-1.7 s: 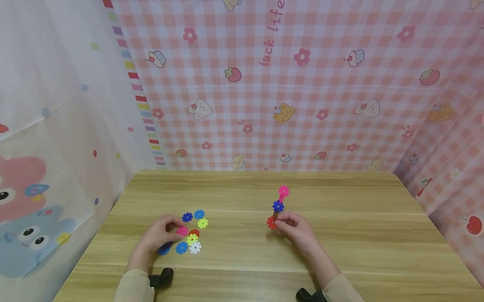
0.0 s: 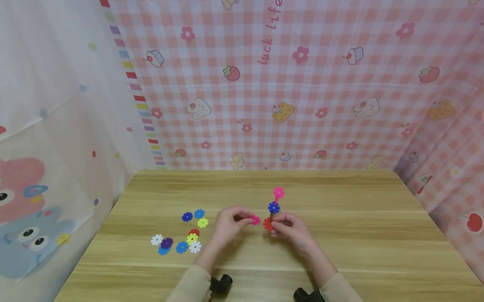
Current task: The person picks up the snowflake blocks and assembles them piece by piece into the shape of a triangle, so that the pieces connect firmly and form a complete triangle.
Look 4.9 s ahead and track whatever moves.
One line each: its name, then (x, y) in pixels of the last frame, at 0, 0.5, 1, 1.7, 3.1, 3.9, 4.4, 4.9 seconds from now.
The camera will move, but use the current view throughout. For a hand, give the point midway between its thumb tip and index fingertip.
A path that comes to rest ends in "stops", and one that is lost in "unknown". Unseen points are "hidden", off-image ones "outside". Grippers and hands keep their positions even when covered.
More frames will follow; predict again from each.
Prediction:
pink snowflake block: (255, 221) (262, 222) (264, 223) (265, 221) (270, 217) stops
left hand: (252, 215) (257, 217) (258, 218) (260, 217) (252, 213) (200, 220) (196, 234) (196, 236)

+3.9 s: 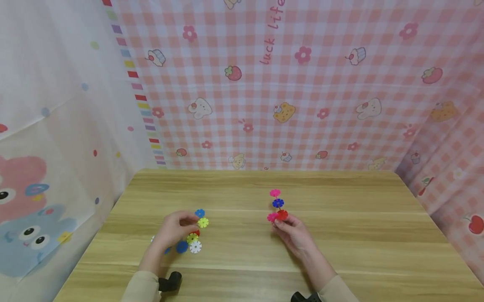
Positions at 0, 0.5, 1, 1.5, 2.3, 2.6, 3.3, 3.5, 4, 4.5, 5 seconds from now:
multicolored snowflake block assembly: (278, 203) (279, 203) (279, 203) (280, 203) (278, 203) (279, 204) (277, 202) (276, 202) (274, 200) (267, 198) (271, 204)
yellow snowflake block: (192, 239) (192, 239) (193, 239) (193, 230) (241, 222) (255, 221) (264, 221) (265, 221) (267, 220) (259, 218) (263, 224)
left hand: (200, 220) (196, 234) (196, 236) (194, 224) (238, 219) (252, 216) (260, 216) (262, 216) (263, 216) (256, 213) (259, 219)
right hand: (274, 217) (274, 217) (275, 216) (276, 216) (275, 216) (275, 216) (272, 215) (272, 215) (272, 215) (279, 215) (265, 221)

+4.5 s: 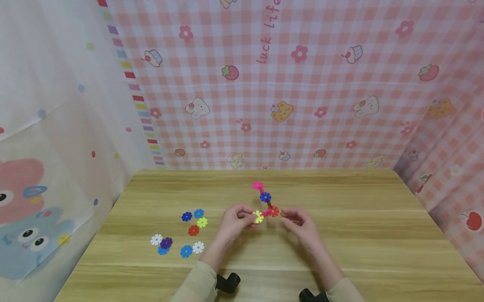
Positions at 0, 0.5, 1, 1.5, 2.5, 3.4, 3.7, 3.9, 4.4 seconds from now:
multicolored snowflake block assembly: (265, 197) (270, 203) (275, 207) (278, 209) stops
yellow snowflake block: (258, 217) (261, 223) (266, 229) stops
red snowflake block: (194, 230) (194, 230) (194, 230) (194, 230) (194, 230) (194, 230) (193, 230) (193, 230) (220, 224)
left hand: (254, 212) (257, 218) (260, 223) (251, 218) (191, 213) (196, 227) (196, 227) (196, 225) (219, 218)
right hand: (278, 213) (263, 220) (261, 226) stops

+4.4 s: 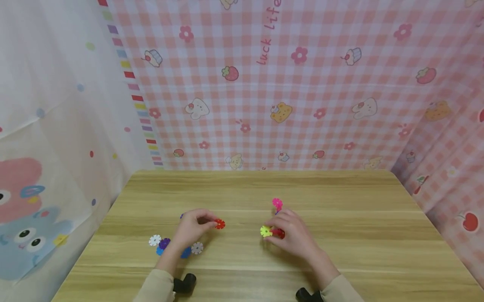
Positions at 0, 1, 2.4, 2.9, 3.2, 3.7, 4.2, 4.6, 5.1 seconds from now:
multicolored snowflake block assembly: (278, 211) (278, 212) (279, 209) (269, 206) (266, 200) (277, 199) (283, 201) (287, 202) (288, 202)
pink snowflake block: hidden hidden hidden (267, 219) (264, 213) (276, 212) (281, 215) (285, 214) (286, 213)
yellow snowflake block: (265, 232) (266, 229) (267, 227) (257, 221) (256, 216) (266, 216) (271, 218) (276, 217) (277, 217)
red snowflake block: (219, 224) (257, 227) (259, 227) (250, 222) (248, 217) (258, 217) (263, 220) (266, 218) (268, 217)
left hand: (218, 218) (252, 223) (255, 224) (246, 220) (244, 217) (253, 216) (258, 218) (242, 221) (208, 229)
right hand: (263, 229) (262, 228) (263, 225) (269, 218) (274, 215) (267, 216) (267, 214) (271, 213) (272, 213)

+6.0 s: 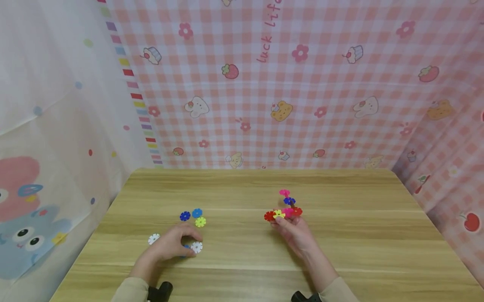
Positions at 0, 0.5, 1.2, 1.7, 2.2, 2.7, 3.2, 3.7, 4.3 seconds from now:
white snowflake block: (197, 247) (197, 246) (199, 238) (227, 224) (253, 219) (258, 219) stops
left hand: (200, 243) (200, 242) (201, 231) (225, 220) (250, 214) (254, 215) stops

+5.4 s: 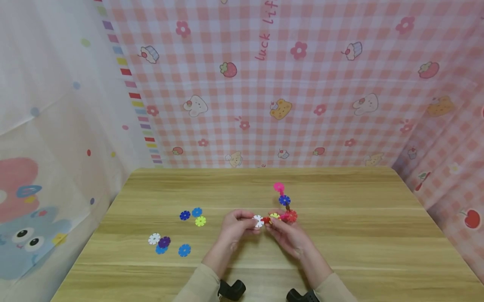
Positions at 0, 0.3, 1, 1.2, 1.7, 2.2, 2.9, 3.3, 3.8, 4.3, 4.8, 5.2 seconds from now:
multicolored snowflake block assembly: (284, 200) (285, 198) (285, 200) (285, 196) (292, 200) stops
yellow snowflake block: (275, 216) (274, 215) (273, 216) (276, 214) (282, 216) stops
yellow snowflake block: (200, 221) (200, 221) (200, 221) (200, 221) (200, 221) (200, 221) (200, 221) (200, 222) (200, 224) (201, 223) (217, 218) (247, 219)
left hand: (255, 216) (255, 215) (253, 215) (254, 214) (257, 215) (229, 214) (202, 214) (203, 218) (203, 221) (203, 220) (215, 213) (243, 215)

